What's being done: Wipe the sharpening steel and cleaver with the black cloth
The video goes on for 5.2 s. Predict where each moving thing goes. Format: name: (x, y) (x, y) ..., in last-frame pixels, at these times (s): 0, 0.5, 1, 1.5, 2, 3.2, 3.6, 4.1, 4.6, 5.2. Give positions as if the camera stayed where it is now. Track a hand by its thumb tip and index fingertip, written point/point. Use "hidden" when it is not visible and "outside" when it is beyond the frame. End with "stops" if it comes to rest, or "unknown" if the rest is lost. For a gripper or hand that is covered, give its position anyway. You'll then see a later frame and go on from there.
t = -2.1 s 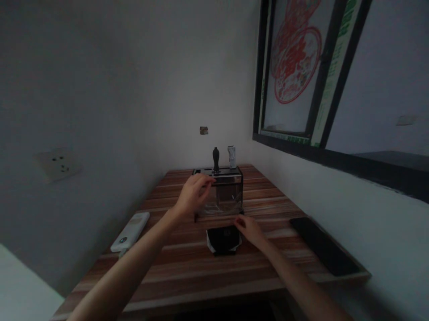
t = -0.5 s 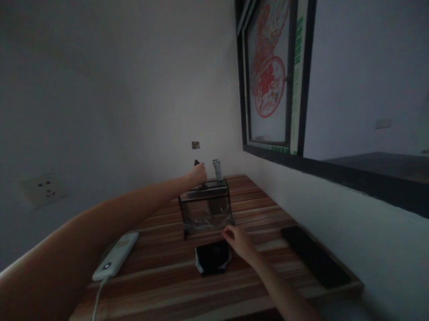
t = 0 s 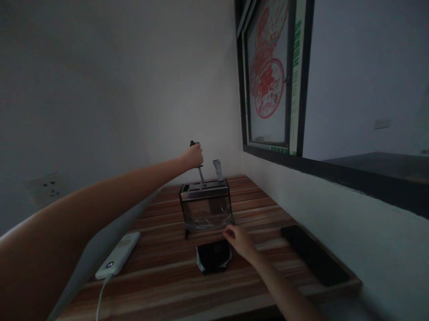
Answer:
sharpening steel with black handle: (200, 172) (199, 159) (194, 144) (221, 188) (211, 224) (199, 244) (203, 247) (212, 247) (213, 249) (216, 244)
black cloth with white edges: (214, 255) (214, 255) (214, 255) (214, 255) (214, 255) (215, 254) (214, 260) (212, 253) (213, 259) (205, 264)
left hand: (197, 161)/(195, 166) (196, 142)/(195, 147) (192, 123)/(181, 126) (194, 188)/(193, 188) (208, 247)/(208, 262) (207, 280)/(207, 295) (210, 283)/(210, 300) (218, 289)/(215, 304) (218, 291)/(217, 306) (216, 301)/(218, 306)
right hand: (225, 233)/(223, 237) (225, 233)/(223, 236) (224, 233)/(224, 237) (226, 241)/(224, 242) (216, 266)/(213, 256) (222, 252)/(228, 240) (221, 255)/(223, 255) (228, 246)/(231, 243) (228, 253)/(224, 245) (203, 288)/(206, 255)

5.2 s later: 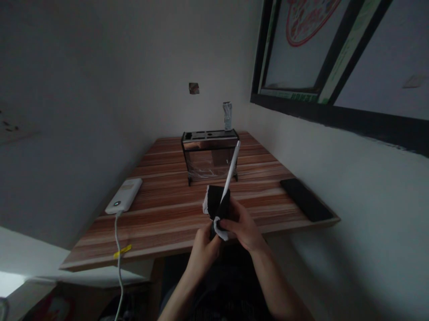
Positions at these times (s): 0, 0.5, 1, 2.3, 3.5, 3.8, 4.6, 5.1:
sharpening steel with black handle: (225, 191) (226, 191) (229, 191) (231, 220) (232, 186) (231, 188) (228, 217) (232, 223)
black cloth with white edges: (218, 206) (218, 206) (220, 209) (261, 181) (221, 202) (222, 203) (239, 195) (262, 181)
left hand: (223, 231)/(224, 234) (226, 232)/(225, 238) (227, 233)/(228, 238) (223, 244)/(223, 247) (221, 226)/(221, 229) (221, 229)/(222, 233) (223, 240)/(224, 237) (220, 249)/(220, 239)
right hand: (217, 224)/(216, 199) (216, 213)/(214, 200) (214, 217)/(213, 203) (262, 174)/(253, 175) (211, 206)/(213, 199) (212, 208)/(213, 201) (234, 192)/(232, 199) (262, 173)/(254, 179)

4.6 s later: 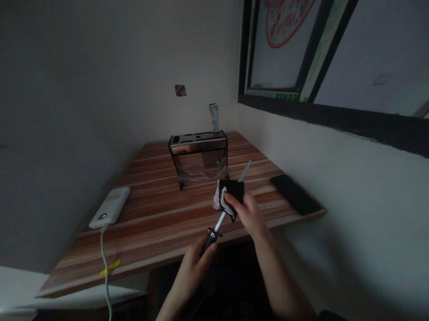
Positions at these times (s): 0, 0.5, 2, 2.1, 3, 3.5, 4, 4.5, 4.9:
sharpening steel with black handle: (221, 219) (225, 225) (219, 186) (220, 188) (217, 223) (218, 227) (214, 215) (219, 187) (221, 190)
black cloth with white edges: (229, 197) (250, 181) (210, 204) (211, 204) (241, 186) (247, 183) (223, 197) (210, 206) (211, 208)
left hand: (217, 243)/(219, 240) (214, 254)/(215, 243) (212, 227)/(214, 228) (212, 228)/(214, 229) (206, 253)/(209, 247) (205, 256)/(207, 249) (210, 238)/(212, 239) (209, 229)/(210, 233) (211, 231)/(212, 237)
right hand: (224, 194)/(223, 201) (251, 173)/(244, 179) (205, 209)/(203, 202) (206, 209)/(204, 202) (240, 184)/(236, 187) (248, 179)/(243, 181) (221, 193)/(218, 200) (203, 213)/(203, 206) (205, 214)/(203, 204)

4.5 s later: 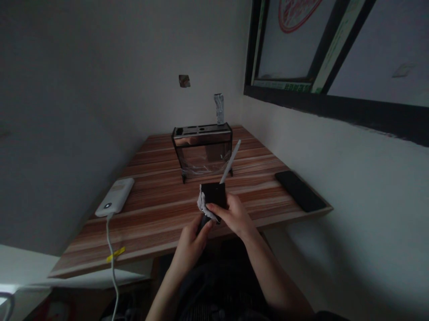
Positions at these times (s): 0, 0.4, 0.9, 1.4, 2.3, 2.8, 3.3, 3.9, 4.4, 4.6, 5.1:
sharpening steel with black handle: (223, 181) (224, 184) (218, 211) (220, 220) (216, 211) (212, 209) (224, 212) (220, 183) (221, 207) (225, 213) (222, 207)
black cloth with white edges: (212, 199) (214, 201) (229, 192) (250, 182) (227, 192) (220, 194) (251, 177) (212, 202) (233, 188) (253, 177) (234, 188)
left hand: (212, 222)/(212, 225) (214, 224)/(214, 229) (210, 235)/(213, 236) (208, 247)/(210, 247) (210, 233)/(212, 233) (209, 227)/(211, 232) (214, 235)/(217, 233) (212, 223)/(213, 227) (214, 230)/(216, 232) (214, 236)/(217, 234) (214, 232)/(215, 233)
right hand: (206, 205)/(205, 199) (208, 206)/(206, 197) (224, 193)/(222, 194) (250, 179)/(247, 182) (222, 192)/(220, 195) (216, 194)/(215, 195) (251, 175)/(248, 174) (204, 209)/(203, 199) (228, 188)/(228, 189) (252, 175)/(250, 175) (232, 187)/(229, 188)

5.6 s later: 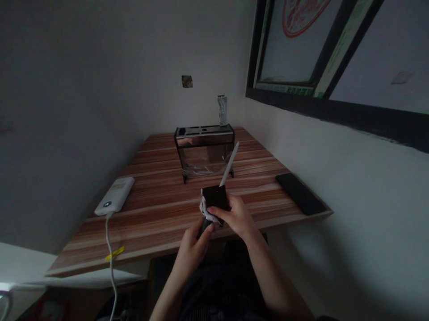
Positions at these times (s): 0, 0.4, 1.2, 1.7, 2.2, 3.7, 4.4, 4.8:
sharpening steel with black handle: (222, 184) (221, 209) (222, 216) (220, 186) (220, 207) (225, 185) (221, 218) (220, 220)
black cloth with white edges: (214, 202) (232, 192) (254, 179) (212, 203) (230, 192) (216, 202) (254, 184) (258, 182)
left hand: (214, 224)/(214, 229) (214, 232)/(216, 235) (211, 239)/(212, 242) (209, 225)/(210, 228) (212, 230)/(213, 229) (212, 225)/(214, 227) (208, 242)/(208, 247) (205, 244)/(205, 249)
right hand: (207, 209)/(206, 199) (226, 193)/(226, 192) (252, 177)/(249, 176) (203, 211)/(203, 201) (225, 194)/(224, 193) (208, 209)/(208, 200) (253, 182)/(251, 182) (258, 179)/(255, 178)

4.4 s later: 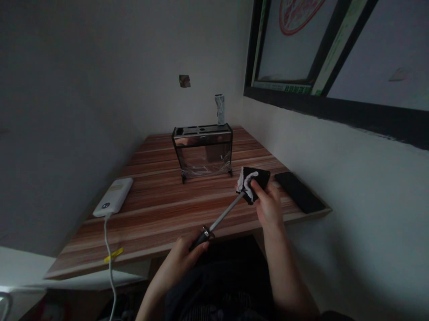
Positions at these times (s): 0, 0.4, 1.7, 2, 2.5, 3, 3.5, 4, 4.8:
sharpening steel with black handle: (221, 218) (220, 219) (220, 212) (220, 219) (217, 209) (223, 184) (224, 183) (220, 186) (227, 185)
black cloth with white edges: (253, 183) (257, 181) (240, 187) (256, 181) (228, 192) (213, 202) (216, 200) (214, 204) (221, 202)
left hand: (207, 242)/(207, 247) (204, 244)/(205, 249) (209, 237)/(211, 239) (207, 242)/(207, 246) (211, 233)/(213, 234) (208, 224)/(209, 223) (209, 222)/(210, 222) (211, 227)/(215, 233) (215, 228)/(213, 240)
right hand: (251, 181)/(250, 181) (256, 178)/(253, 177) (236, 186)/(235, 186) (255, 178)/(254, 178) (224, 192)/(222, 196) (206, 204)/(206, 198) (209, 202)/(209, 196) (209, 211)/(209, 205) (215, 204)/(213, 200)

